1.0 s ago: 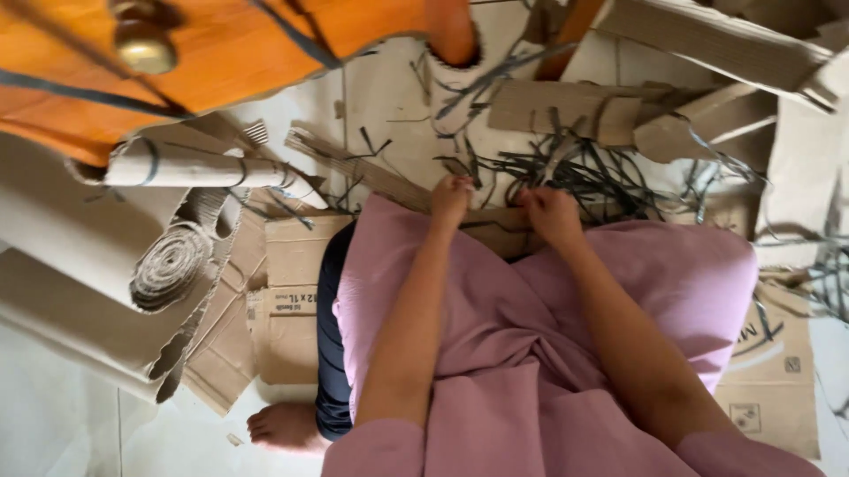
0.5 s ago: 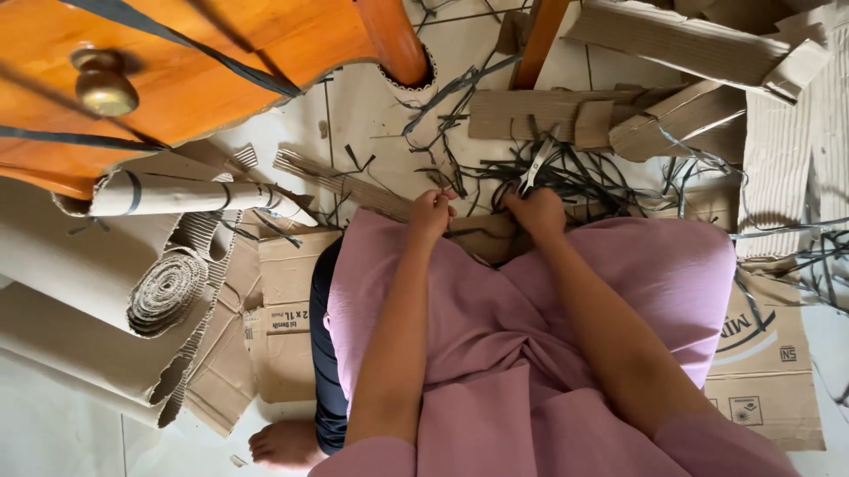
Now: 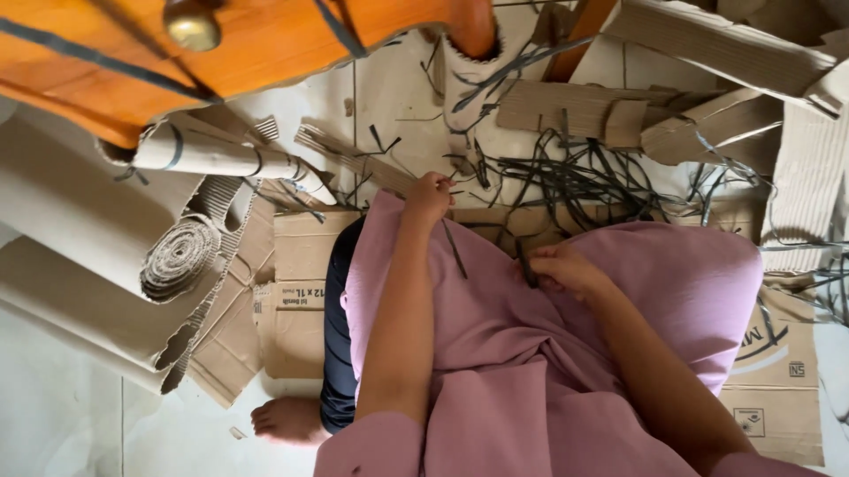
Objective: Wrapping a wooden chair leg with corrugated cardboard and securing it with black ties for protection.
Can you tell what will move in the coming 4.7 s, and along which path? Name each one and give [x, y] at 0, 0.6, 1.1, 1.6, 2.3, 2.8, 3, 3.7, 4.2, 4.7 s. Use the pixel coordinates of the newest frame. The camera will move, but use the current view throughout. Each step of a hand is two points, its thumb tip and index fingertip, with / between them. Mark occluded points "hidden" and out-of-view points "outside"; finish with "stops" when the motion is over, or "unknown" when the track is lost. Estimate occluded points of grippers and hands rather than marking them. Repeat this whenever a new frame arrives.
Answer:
black-handled scissors: [523, 258] [484, 217] [490, 212] [487, 211] [522, 222] [516, 224] [516, 222] [505, 202] [500, 197] [494, 194]
left hand: [445, 186]/[453, 186] [445, 196]/[452, 190] [442, 198]/[450, 188] [443, 202]/[453, 190] [485, 181]/[465, 176] [462, 190]/[460, 191] [469, 186]/[458, 181] [471, 183]/[463, 177] [466, 182]/[457, 176] [463, 184]/[455, 180]
right hand: [525, 263]/[527, 268] [485, 222]/[495, 249] [501, 204]/[507, 243] [477, 206]/[500, 241] [513, 231]/[537, 242] [498, 233]/[525, 231] [498, 240]/[526, 222] [495, 212]/[513, 209] [492, 210]/[527, 218] [486, 202]/[522, 222]

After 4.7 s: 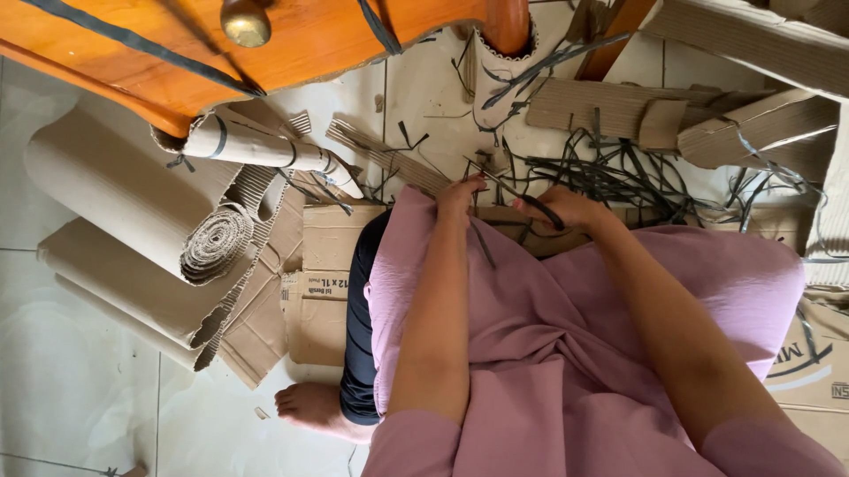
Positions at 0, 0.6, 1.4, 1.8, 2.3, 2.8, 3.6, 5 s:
black-handled scissors: [517, 196] [519, 198] [525, 217] [523, 206] [537, 213] [641, 202] hidden [543, 223]
short black tie strip: [479, 235] [482, 230] [481, 231] [480, 233] [479, 232] [538, 234] hidden hidden
orange wooden table with drawer: [265, 42] [265, 42] [265, 42] [265, 42] [265, 42] [265, 42] [265, 42] outside
left hand: [487, 185]/[479, 180] [492, 183]/[480, 180] [488, 181]/[478, 177] [492, 180]/[482, 178] [465, 173]/[470, 176] [551, 189]/[544, 188] [389, 194]/[339, 193] [289, 97]/[271, 91]
right hand: [509, 204]/[546, 225] [505, 204]/[543, 225] [508, 214]/[543, 236] [511, 205]/[534, 237] [529, 220]/[554, 240] [629, 219]/[650, 240] [499, 136]/[532, 90] [414, 130]/[422, 135]

